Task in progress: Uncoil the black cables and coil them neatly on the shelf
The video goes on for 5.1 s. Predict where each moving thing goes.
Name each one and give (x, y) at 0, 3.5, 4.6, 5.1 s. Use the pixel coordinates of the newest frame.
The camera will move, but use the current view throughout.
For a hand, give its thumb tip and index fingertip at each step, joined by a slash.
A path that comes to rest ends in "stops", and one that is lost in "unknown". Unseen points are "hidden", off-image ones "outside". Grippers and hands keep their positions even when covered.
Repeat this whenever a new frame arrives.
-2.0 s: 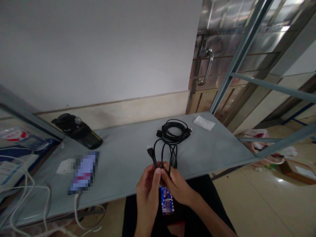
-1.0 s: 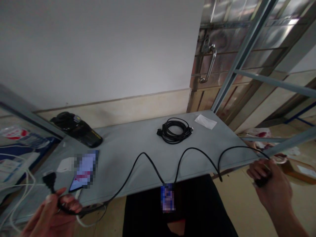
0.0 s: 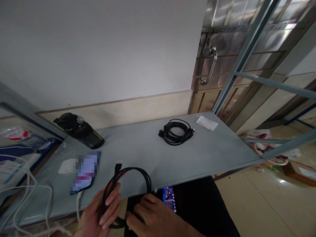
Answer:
black cable: (129, 188) (135, 142) stops
black cable: (177, 130) (230, 78) (167, 149) (175, 160)
left hand: (113, 185)/(117, 182) (181, 183)/(183, 180) unknown
right hand: (129, 226)/(129, 220) (266, 72)/(239, 93) (257, 146)/(251, 161) (254, 147)/(252, 160)

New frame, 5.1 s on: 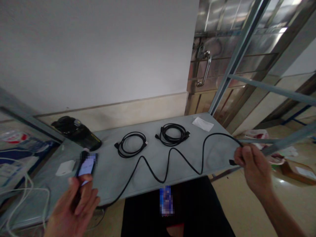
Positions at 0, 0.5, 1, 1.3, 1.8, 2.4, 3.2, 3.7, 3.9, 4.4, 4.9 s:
black cable: (168, 161) (142, 178) (132, 183) (138, 171) (132, 143) (133, 144) (131, 141) stops
black cable: (173, 133) (173, 133) (173, 133) (173, 133) (173, 133) (173, 133) (173, 133) (171, 133) (173, 131) (182, 124) (188, 125)
left hand: (83, 177)/(86, 181) (109, 183)/(113, 172) (116, 183)/(126, 179) (123, 163)/(133, 162) (123, 138)/(122, 136) (124, 140)/(123, 136) (141, 148)/(137, 148) (133, 142)/(132, 141) (126, 140)/(126, 140) (125, 140)/(125, 141) (128, 140)/(128, 141)
right hand: (244, 147)/(242, 160) (143, 201)/(142, 199) (142, 206)/(138, 207) (141, 191)/(139, 189) (136, 151)/(135, 150) (135, 153)/(135, 147) (148, 135)/(146, 135) (171, 141)/(173, 140) (174, 135)/(175, 138) (187, 127)/(185, 134) (197, 124)/(187, 130)

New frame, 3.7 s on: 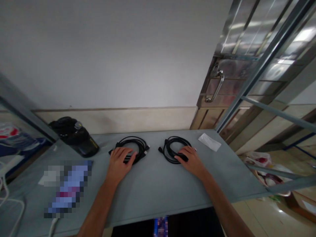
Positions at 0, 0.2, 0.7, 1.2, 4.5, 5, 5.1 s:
black cable: (177, 148) (180, 146) (191, 141) (198, 143) (132, 227) (135, 166) (134, 156)
left hand: (136, 153)/(134, 152) (129, 150)/(128, 150) (128, 151)/(127, 151) (131, 151)/(130, 152) unknown
right hand: (176, 157)/(178, 156) (181, 152)/(181, 154) (197, 146)/(193, 151) (210, 144)/(196, 148) outside (145, 178)/(139, 179) (138, 169)/(136, 167)

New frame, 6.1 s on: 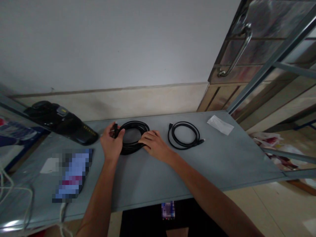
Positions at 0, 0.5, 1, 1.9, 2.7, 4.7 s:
black cable: (185, 135) (185, 135) (185, 135) (189, 142) (192, 138) (158, 183)
left hand: (124, 129)/(117, 122) (119, 131)/(113, 124) (120, 132)/(113, 125) (111, 128)/(115, 127) (154, 157)/(156, 152) unknown
right hand: (142, 145)/(138, 145) (143, 141)/(138, 140) (145, 139)/(142, 140) (180, 152)/(186, 154) (183, 152)/(186, 153) (166, 199)/(156, 197)

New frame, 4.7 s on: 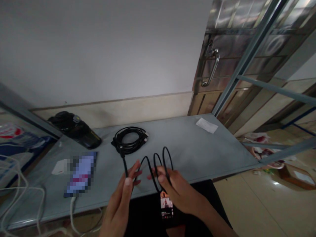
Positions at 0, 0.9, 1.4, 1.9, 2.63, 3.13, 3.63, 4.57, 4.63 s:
black cable: (153, 168) (140, 128) (130, 135) (131, 139) (139, 139) (167, 135) stops
right hand: (159, 176)/(152, 179) (132, 144)/(135, 135) (132, 146)/(132, 146) (131, 153)/(130, 144) (133, 156)/(136, 147) (166, 147)/(167, 140) (191, 117)/(192, 127) stops

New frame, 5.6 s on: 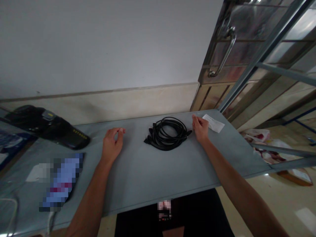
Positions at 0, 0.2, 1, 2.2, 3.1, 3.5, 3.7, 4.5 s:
black cable: (168, 132) (168, 132) (168, 132) (168, 132) (168, 133) (167, 134) (166, 136) (174, 126)
left hand: (122, 130)/(125, 132) (123, 130)/(125, 132) (123, 131)/(126, 132) (124, 131)/(127, 133) (130, 133)/(133, 135) stops
right hand: (193, 115)/(195, 126) (193, 115)/(194, 126) (193, 115)/(194, 126) (190, 116)/(193, 128) (164, 148)/(172, 141) (164, 148)/(171, 146) (163, 151)/(171, 149) (166, 140)/(174, 138)

